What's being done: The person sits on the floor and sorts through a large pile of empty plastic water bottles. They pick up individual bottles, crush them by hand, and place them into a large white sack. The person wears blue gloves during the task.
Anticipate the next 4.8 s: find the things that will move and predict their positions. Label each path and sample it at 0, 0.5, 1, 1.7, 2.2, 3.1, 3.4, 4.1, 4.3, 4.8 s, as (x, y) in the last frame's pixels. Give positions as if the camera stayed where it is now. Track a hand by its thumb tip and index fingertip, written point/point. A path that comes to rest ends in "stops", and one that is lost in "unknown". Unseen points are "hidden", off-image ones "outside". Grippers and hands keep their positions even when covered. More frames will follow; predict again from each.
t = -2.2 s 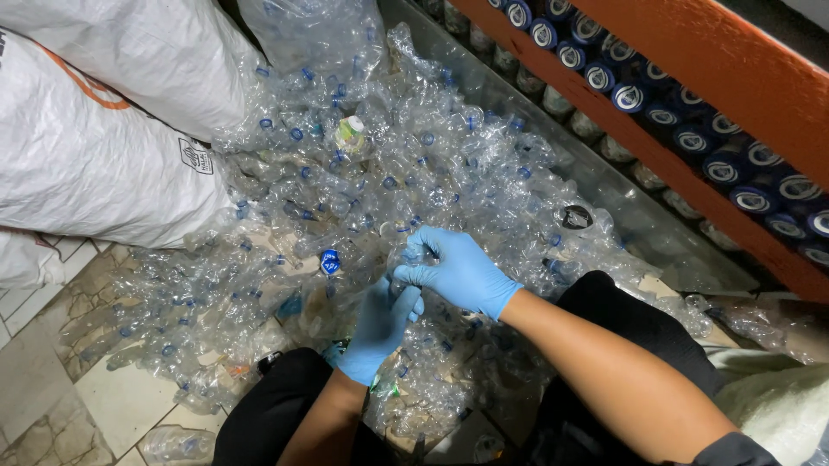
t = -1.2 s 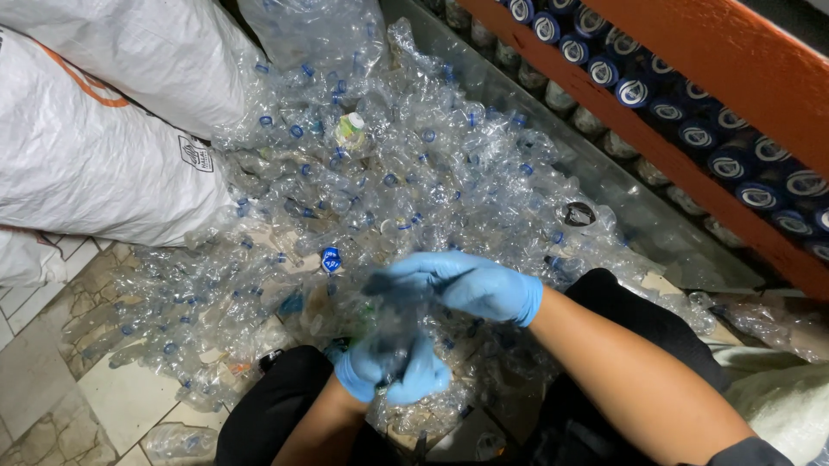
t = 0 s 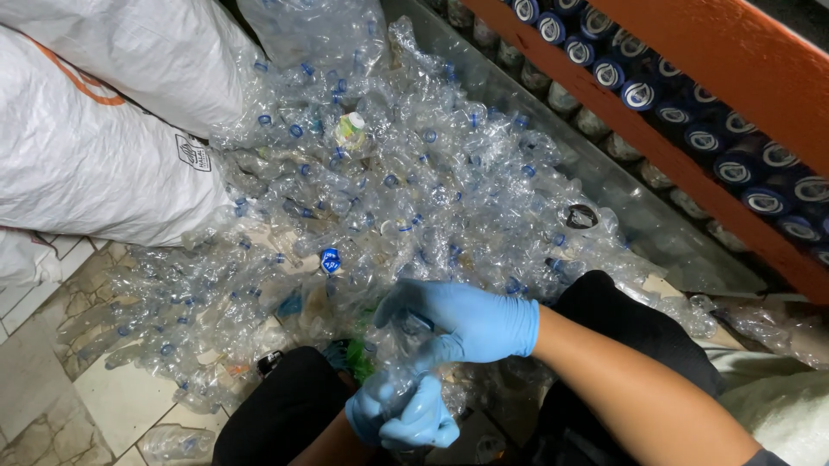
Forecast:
clear plastic bottle with blue ring: (402, 360) (420, 332) (421, 337) (506, 346) outside hidden hidden hidden hidden hidden
clear plastic bottle with blue ring: hidden hidden hidden hidden hidden hidden hidden hidden (404, 227) (408, 257)
left hand: (391, 390)/(407, 416) (437, 353)/(423, 392) (436, 337)/(433, 377) (389, 295)/(419, 303) (392, 329)/(390, 312) (378, 322)/(366, 296) (356, 302)/(342, 276) (335, 258)/(320, 235) (359, 262)/(341, 239) (402, 268)/(387, 238)
right hand: (422, 362)/(378, 326) (400, 333)/(415, 306) (406, 334)/(422, 309) (540, 355)/(555, 311) outside outside (502, 277)/(507, 243) (396, 250)/(408, 247) (415, 233)/(412, 222) (424, 269)/(393, 226)

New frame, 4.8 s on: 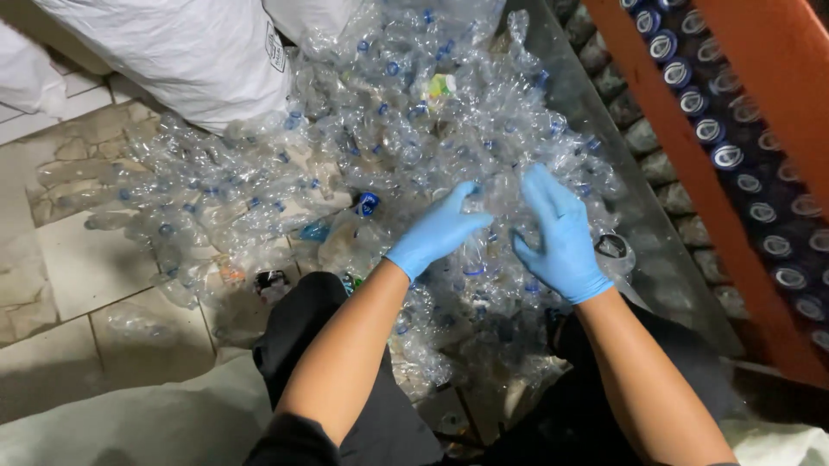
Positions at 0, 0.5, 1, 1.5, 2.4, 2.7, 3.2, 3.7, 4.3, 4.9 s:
clear plastic bottle with blue ring: (503, 210) (493, 209) (453, 206) (455, 214) (472, 241) (572, 255) outside hidden hidden hidden
left hand: (495, 217)/(477, 189) (484, 181)/(470, 154) (452, 174)/(462, 180) (474, 180)/(478, 186) (494, 215)/(488, 220) (491, 213)/(494, 217) (457, 280)/(452, 277) (442, 285)/(440, 279) (441, 255)/(441, 238) (455, 224)/(447, 221)
right hand: (509, 226)/(517, 174) (500, 242)/(513, 216) (479, 233)/(475, 192) (462, 246)/(465, 228) (452, 276)/(448, 276) (555, 293)/(563, 262) outside outside (696, 331)/(703, 288) (446, 323)/(466, 305)

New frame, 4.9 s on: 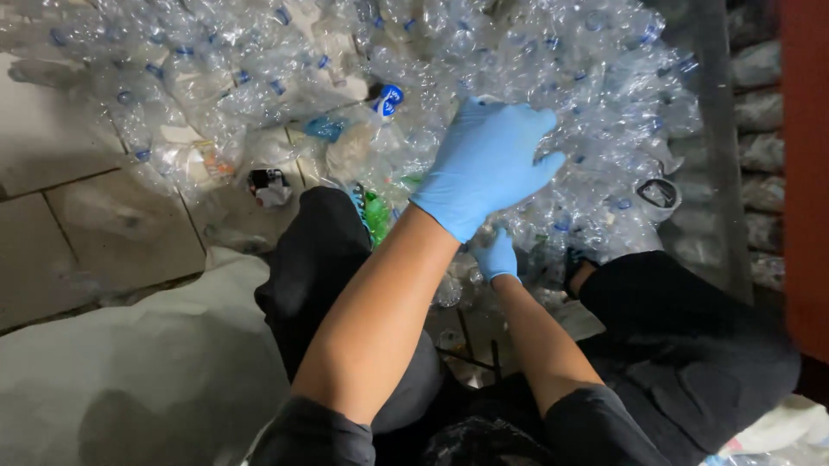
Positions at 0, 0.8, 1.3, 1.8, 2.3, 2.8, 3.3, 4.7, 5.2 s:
crumpled clear bottle with blue ring: hidden (639, 170) (586, 245) (554, 228) (573, 204) (587, 157) (585, 210) (575, 156) (566, 158)
left hand: (560, 153)/(544, 145) (630, 210)/(597, 163) (609, 279)/(598, 267) (578, 256)/(556, 233) (624, 237)/(595, 188) (597, 110)/(599, 114) (638, 169)/(613, 192) (609, 87)/(589, 113) (602, 78)/(589, 111)
right hand: (469, 243)/(492, 226) (686, 186)/(716, 112) (609, 204)/(609, 200) (570, 225)/(574, 227) (570, 228)/(585, 221) (572, 192)/(601, 172) (541, 260)/(539, 268) (559, 186)/(597, 98) (556, 187)/(582, 110)

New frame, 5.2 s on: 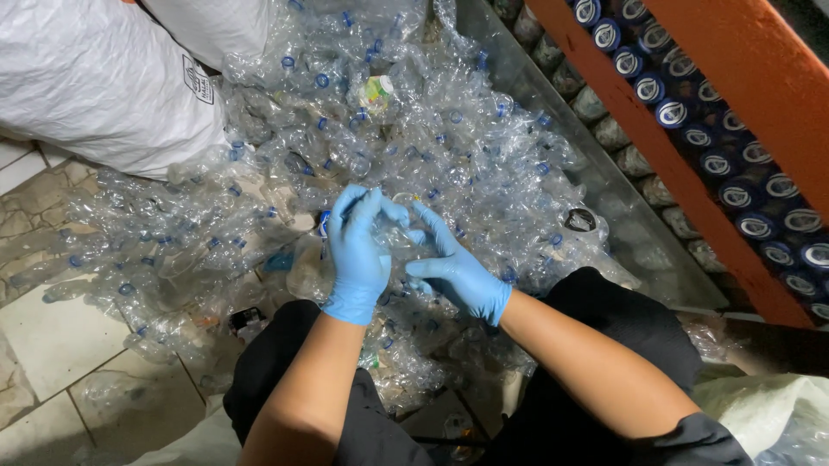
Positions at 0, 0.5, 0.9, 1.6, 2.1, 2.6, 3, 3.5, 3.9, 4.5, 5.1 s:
crumpled clear bottle with blue ring: (399, 242) (371, 230) (401, 228) (413, 239) (467, 126) (472, 114) (752, 231) outside outside hidden hidden
white woven sack with red and blue stripes: (767, 419) (767, 419) (767, 419) (767, 419) (767, 419) (767, 419) (767, 419) (767, 419) (767, 419) outside outside
left hand: (375, 187)/(382, 209) (331, 177)/(341, 196) (355, 174)/(364, 194) (399, 186)/(393, 204) (391, 181)/(400, 159) (409, 191)/(415, 170) (398, 206)/(410, 192) (365, 231)/(364, 217) (366, 241)/(359, 234) (656, 431)/(697, 382) outside
right hand: (409, 264)/(418, 199) (428, 251)/(395, 241) (417, 257)/(428, 228) (437, 208)/(413, 270) (517, 155)/(454, 187) (525, 153)/(461, 183) (785, 298)/(688, 302) outside outside outside outside

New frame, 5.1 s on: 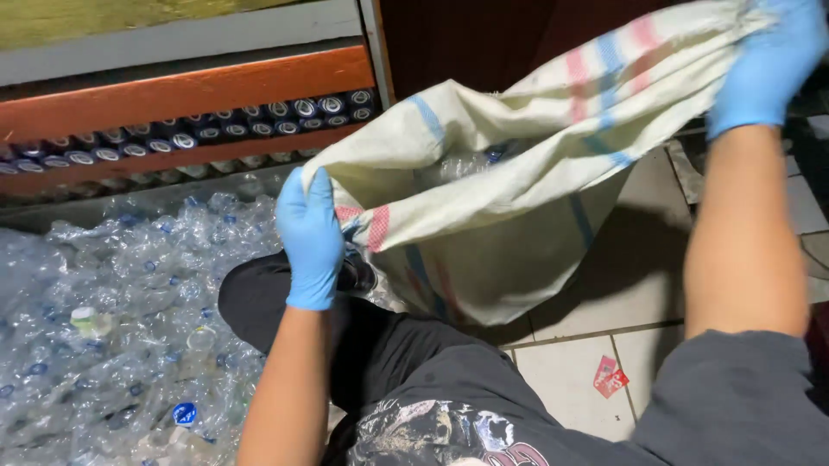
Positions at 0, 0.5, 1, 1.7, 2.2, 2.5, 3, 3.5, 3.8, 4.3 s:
clear plastic bottle with blue ring: hidden hidden hidden hidden (243, 322) (155, 332) (136, 355) (157, 321) (165, 322) (172, 336)
white woven sack with red and blue stripes: (505, 188) (513, 209) (402, 168) stops
left hand: (319, 171)/(333, 164) (380, 255)/(381, 260) (166, 332)/(175, 314) (70, 397)/(76, 417) (143, 378)/(85, 358) (157, 347)/(157, 347) (179, 346)/(195, 362) (186, 322)/(191, 338) (188, 327)/(188, 345) (187, 350)/(197, 351)
right hand: (714, 45)/(702, 44) (692, 114)/(717, 81) (364, 78)/(357, 49) (285, 354)/(289, 340) (218, 337)/(226, 316) (132, 297)/(152, 325) (109, 330)/(101, 356) (127, 331)/(125, 322) (152, 330)/(140, 318) (165, 342)/(146, 334)

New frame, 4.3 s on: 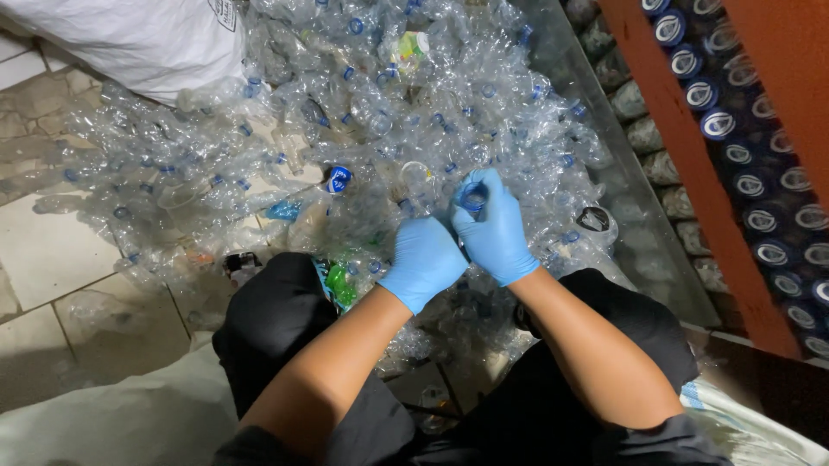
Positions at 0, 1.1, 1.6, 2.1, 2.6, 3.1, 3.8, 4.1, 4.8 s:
clear plastic bottle with blue ring: (466, 216) (460, 199) (462, 178) (530, 221) outside outside hidden hidden hidden
left hand: (455, 238)/(454, 246) (457, 235)/(454, 226) (481, 237)/(466, 221) (492, 305)/(478, 244) (429, 273)/(427, 247) (408, 276)/(401, 252) (419, 271)/(413, 235) (418, 227)/(412, 203) (370, 171)/(351, 147)
right hand: (457, 210)/(465, 191) (449, 202)/(458, 168) (470, 188)/(476, 186) (536, 226)/(544, 216) outside outside (803, 404)/(824, 365) (508, 206)/(507, 186) (431, 178)/(442, 173)

